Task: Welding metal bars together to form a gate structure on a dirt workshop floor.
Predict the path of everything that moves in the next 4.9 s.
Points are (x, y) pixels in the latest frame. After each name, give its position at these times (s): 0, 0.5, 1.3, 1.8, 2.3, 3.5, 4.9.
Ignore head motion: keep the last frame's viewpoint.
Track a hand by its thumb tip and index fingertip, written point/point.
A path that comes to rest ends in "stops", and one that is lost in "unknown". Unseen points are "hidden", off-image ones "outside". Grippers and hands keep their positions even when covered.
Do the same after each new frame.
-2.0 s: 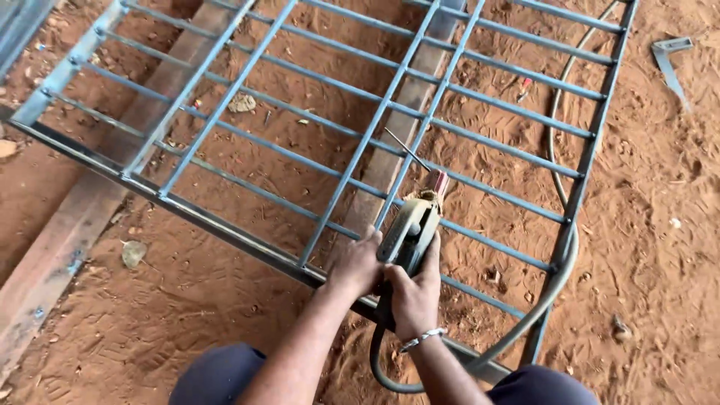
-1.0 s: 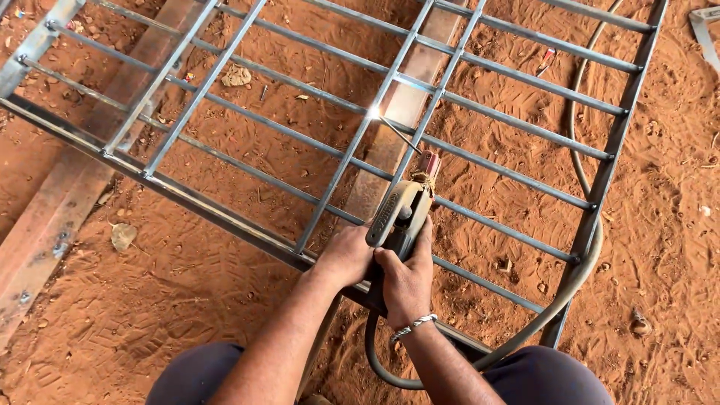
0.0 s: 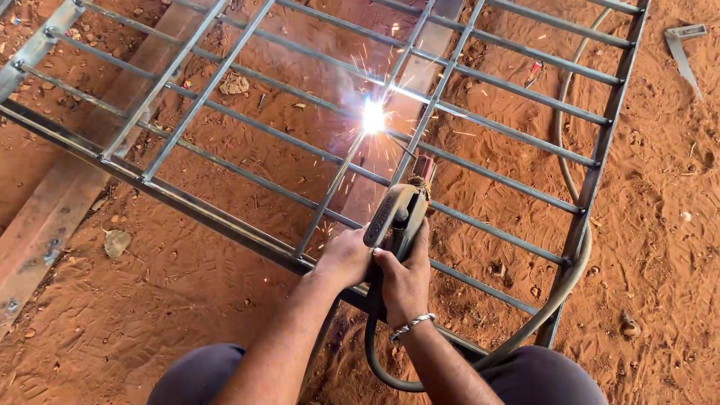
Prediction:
welding electrode holder with rod: (399, 219) (402, 218) (428, 231) (430, 231) (427, 235) (426, 233) (390, 254)
left hand: (379, 245)/(379, 236) (379, 245)/(379, 235) (390, 251)/(382, 218) (394, 254)/(385, 220) (394, 258)/(386, 221) (397, 259)/(389, 219) (388, 247)/(400, 223)
right hand: (380, 255)/(420, 210) (382, 254)/(421, 207) (400, 265)/(450, 231) (400, 265)/(449, 231) (396, 268)/(445, 232) (395, 266)/(439, 230) (369, 295)/(413, 248)

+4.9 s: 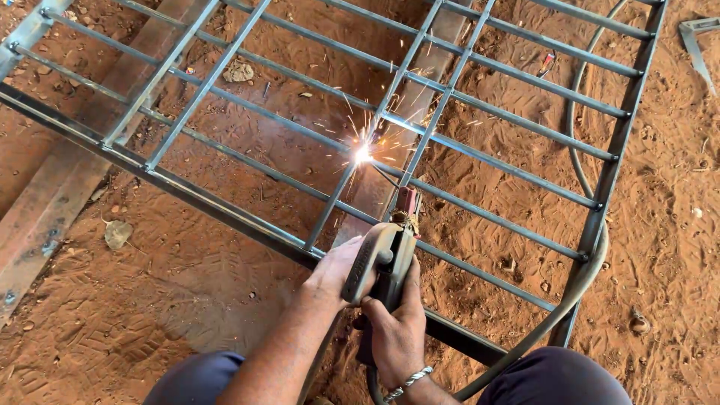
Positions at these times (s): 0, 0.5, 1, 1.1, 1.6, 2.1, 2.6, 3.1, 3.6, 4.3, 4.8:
welding electrode holder with rod: (387, 260) (388, 259) (387, 258) (388, 258) (434, 297) (428, 292) (425, 293) (426, 293) (425, 293) (424, 295) (394, 329)
left hand: (385, 253)/(397, 228) (384, 261)/(390, 235) (387, 273)/(388, 238) (388, 276)/(389, 238) (407, 299)/(381, 238) (399, 297)/(380, 254) (399, 290)/(385, 237) (398, 292)/(387, 243) (396, 295)/(384, 245) (377, 285)/(385, 245) (297, 214)/(305, 214)
right hand: (366, 303)/(410, 254) (368, 302)/(411, 252) (366, 301)/(410, 250) (369, 304)/(410, 249) (407, 334)/(453, 289) (405, 327)/(450, 287) (400, 333)/(449, 287) (401, 332)/(449, 292) (402, 329)/(450, 288) (401, 333)/(446, 290) (380, 376)/(429, 317)

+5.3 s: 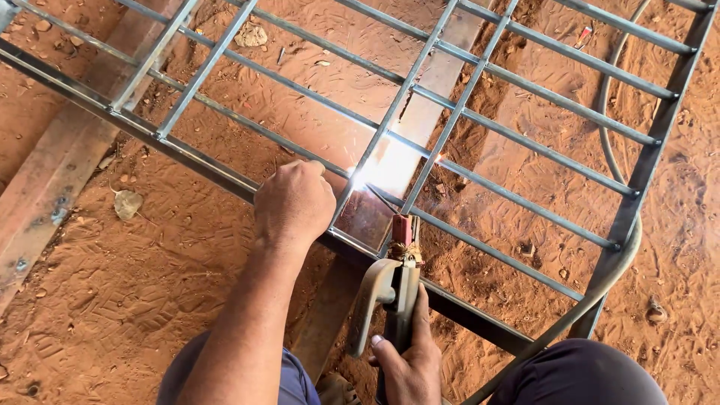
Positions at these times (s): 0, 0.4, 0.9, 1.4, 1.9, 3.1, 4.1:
welding electrode holder with rod: (394, 294) (390, 296) (388, 298) (385, 297) (435, 353) (412, 339) (415, 338)
left hand: (319, 178)/(320, 180) (322, 182)/(321, 182) (320, 183)/(323, 180) (324, 185)/(323, 184) (323, 181)/(325, 181) (325, 183)/(327, 184) (330, 183)/(335, 177)
right hand: (378, 336)/(424, 282) (375, 339)/(420, 283) (373, 341)/(418, 285) (371, 343)/(414, 285) (406, 398)/(448, 353) (390, 385)/(420, 341) (393, 384)/(423, 339)

